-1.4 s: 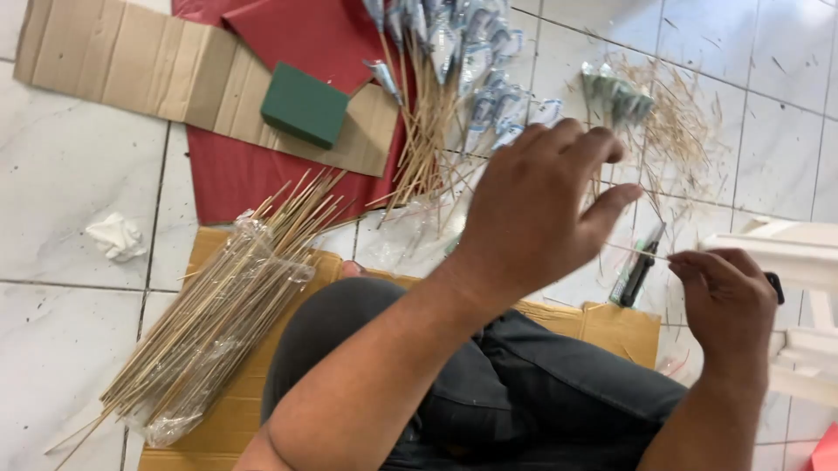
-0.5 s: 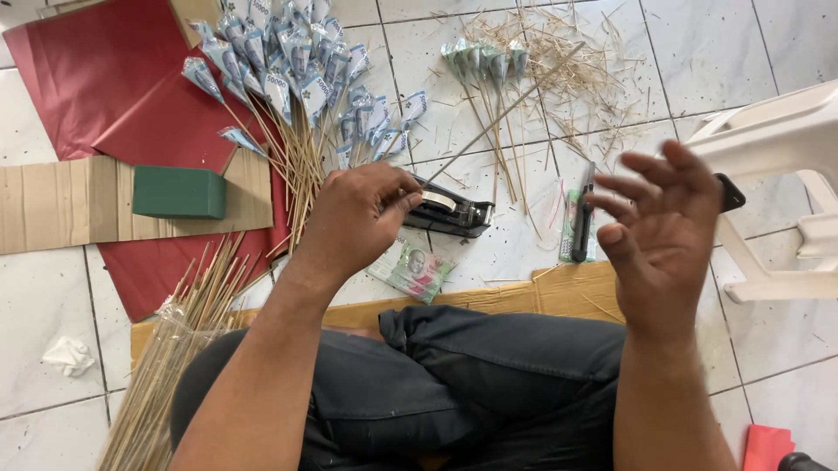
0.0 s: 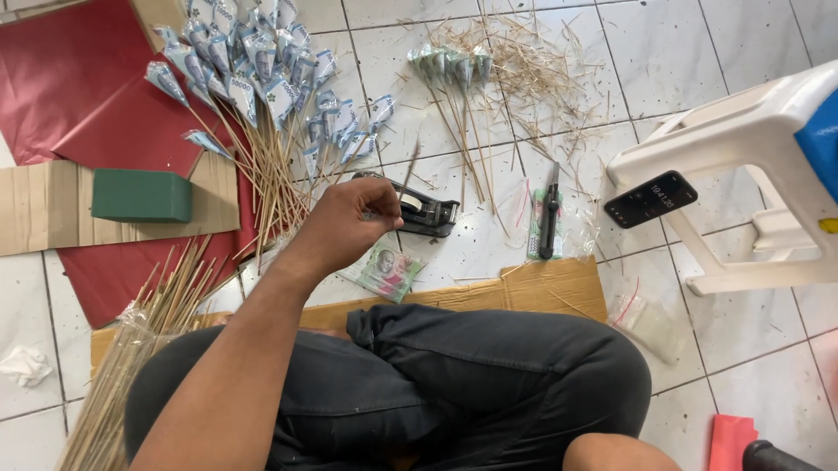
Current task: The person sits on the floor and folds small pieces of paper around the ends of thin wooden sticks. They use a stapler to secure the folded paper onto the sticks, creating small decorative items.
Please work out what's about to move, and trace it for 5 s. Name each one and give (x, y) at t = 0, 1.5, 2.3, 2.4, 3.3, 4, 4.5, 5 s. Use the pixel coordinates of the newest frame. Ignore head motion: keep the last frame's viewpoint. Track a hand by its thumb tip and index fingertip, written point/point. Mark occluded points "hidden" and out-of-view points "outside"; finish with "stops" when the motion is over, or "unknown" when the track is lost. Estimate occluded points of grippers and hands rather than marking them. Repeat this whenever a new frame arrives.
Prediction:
green paper banknote: (384, 271) (384, 271) (371, 268) (382, 250) (443, 234) (443, 208) (452, 206) (444, 197)
left hand: (399, 223)/(399, 218) (369, 232)/(359, 201) (370, 185)/(361, 174) (382, 175)/(377, 164) (445, 204)/(444, 208) (435, 187)/(437, 178) (435, 183)/(439, 176) (424, 185)/(422, 169)
right hand: (592, 307)/(613, 229) (485, 237)/(502, 231) (418, 246)/(404, 239) (427, 230)/(418, 231) (468, 194)/(456, 198) (459, 203)/(470, 204) (485, 195)/(488, 193) (477, 203)/(472, 189)

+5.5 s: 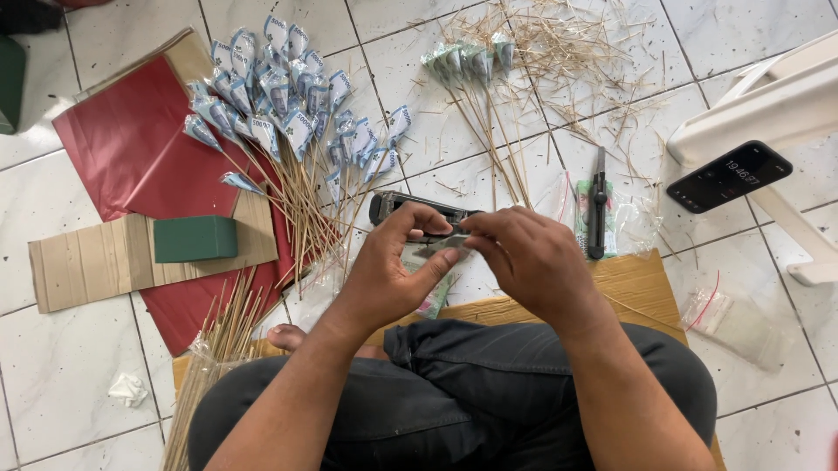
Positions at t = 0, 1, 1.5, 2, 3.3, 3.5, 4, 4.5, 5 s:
green paper banknote: (443, 247) (431, 233) (431, 232) (420, 251) (432, 314) (434, 315) (422, 301) (437, 263) (451, 264)
left hand: (459, 252)/(447, 230) (419, 222)/(402, 214) (417, 222)/(399, 216) (421, 245)/(426, 231) (410, 300)/(419, 318) (408, 299)/(422, 322) (411, 320)/(404, 322) (433, 290)/(438, 299) (440, 280)/(443, 295)
right hand: (467, 235)/(466, 220) (451, 246)/(453, 232) (453, 244)/(451, 227) (455, 250)/(446, 239) (486, 225)/(489, 225) (491, 228)/(493, 230) (508, 210)/(506, 218) (473, 288)/(456, 252) (459, 279)/(465, 248)

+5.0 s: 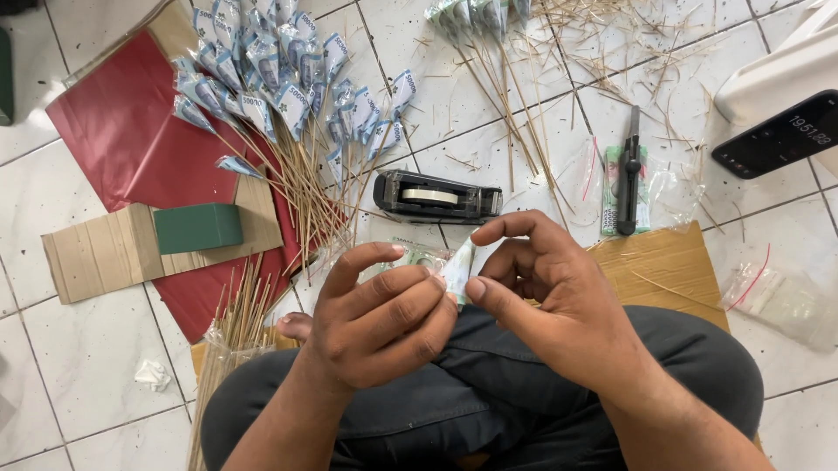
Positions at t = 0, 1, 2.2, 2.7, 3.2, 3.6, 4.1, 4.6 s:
green paper banknote: (458, 270) (456, 281) (461, 274) (461, 281) (482, 298) (444, 267) (441, 286) (449, 310)
left hand: (444, 295)/(449, 310) (438, 274)/(446, 277) (461, 306)/(448, 300) (451, 296)/(451, 282) (468, 328)/(474, 331) (434, 303)/(425, 294) (465, 309)/(462, 259) (481, 323)/(481, 293)
right hand: (470, 284)/(476, 247) (462, 288)/(459, 261) (460, 317)/(472, 292) (461, 339)/(478, 302) (494, 315)/(503, 306) (463, 300)/(456, 275) (453, 287)/(455, 274) (474, 297)/(464, 289)

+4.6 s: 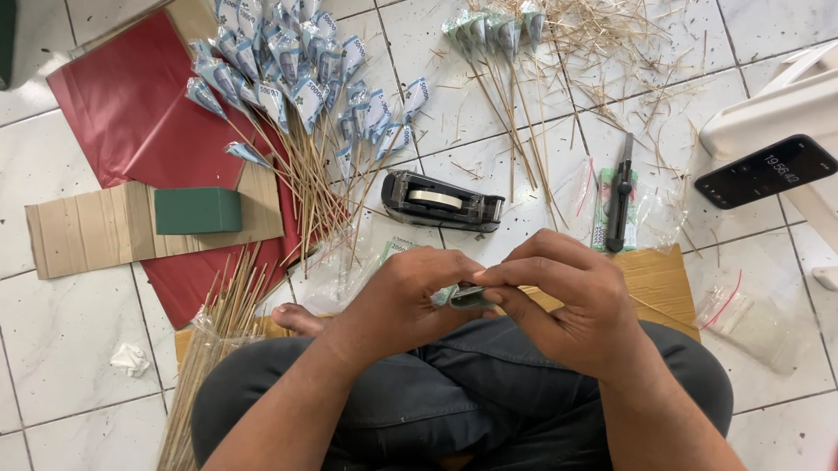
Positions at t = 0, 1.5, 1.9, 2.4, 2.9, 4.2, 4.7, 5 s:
green paper banknote: (465, 297) (485, 260) (482, 263) (498, 279) (443, 253) (459, 263) (471, 243) (462, 245)
left hand: (492, 312)/(495, 283) (468, 280)/(470, 278) (470, 284)/(472, 292) (487, 301)/(486, 310) (462, 282)/(448, 269) (487, 271)/(490, 248) (461, 268)/(467, 244) (437, 234)/(442, 224)
right hand: (492, 285)/(483, 276) (482, 283)/(503, 286) (477, 311)/(497, 280) (510, 302)/(512, 299) (467, 287)/(469, 265) (490, 273)/(484, 261) (516, 256)/(521, 210) (556, 200)/(563, 186)

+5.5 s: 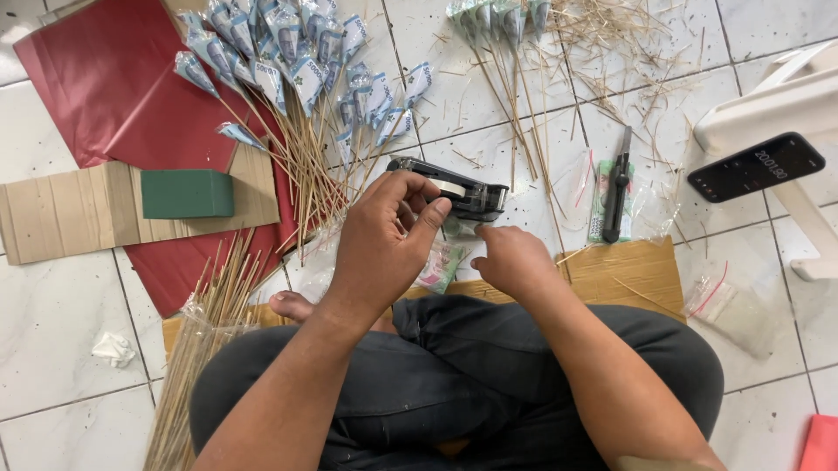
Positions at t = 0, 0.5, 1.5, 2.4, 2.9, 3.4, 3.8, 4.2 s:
thin wooden stick: hidden hidden (575, 139) (760, 130) (591, 191) (650, 167) (686, 166) (680, 163)
green paper banknote: (454, 228) (452, 229) (420, 182) (461, 223) (463, 219) (464, 236) (470, 239) (477, 245)
left hand: (444, 200)/(436, 196) (441, 200)/(427, 189) (439, 208)/(438, 182) (460, 249)/(441, 235) (461, 246)/(451, 230) (461, 266)/(452, 254) (465, 268)/(469, 253) (471, 273)/(472, 256)
right hand: (477, 259)/(481, 243) (472, 246)/(483, 242) (565, 187)/(558, 176) (690, 151)/(699, 151) (597, 193)/(601, 184) (713, 146)/(664, 148) (647, 190)/(667, 170) (628, 188)/(650, 172)

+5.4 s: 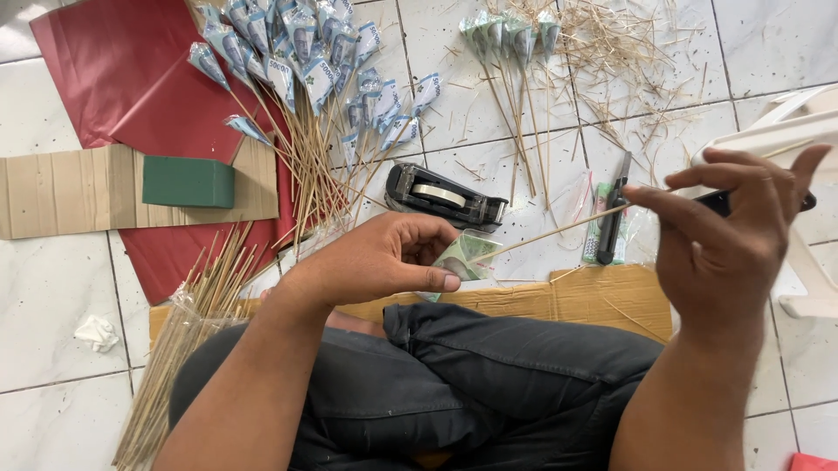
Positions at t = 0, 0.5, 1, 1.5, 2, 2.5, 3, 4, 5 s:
thin wooden stick: (615, 211) (491, 247) (506, 237) (482, 244) (480, 245) (474, 242) (458, 241) (327, 281) (331, 281)
green paper banknote: (467, 255) (471, 254) (444, 242) (451, 246) (439, 245) (432, 243) (413, 239) (435, 275) (437, 278)
left hand: (456, 285)/(456, 260) (467, 275)/(489, 239) (462, 253)/(474, 241) (475, 253)/(488, 248) (469, 244)/(469, 258) (462, 242)/(463, 259) (446, 234)/(447, 251) (466, 281)/(453, 291) (469, 277)/(454, 284)
right hand: (671, 189)/(633, 194) (512, 235)/(503, 241) (559, 230)/(555, 211) (507, 233)/(499, 234) (502, 195)/(503, 184) (487, 208)/(490, 207) (520, 222)/(520, 226) (495, 281)/(493, 282) (506, 276)/(488, 262)

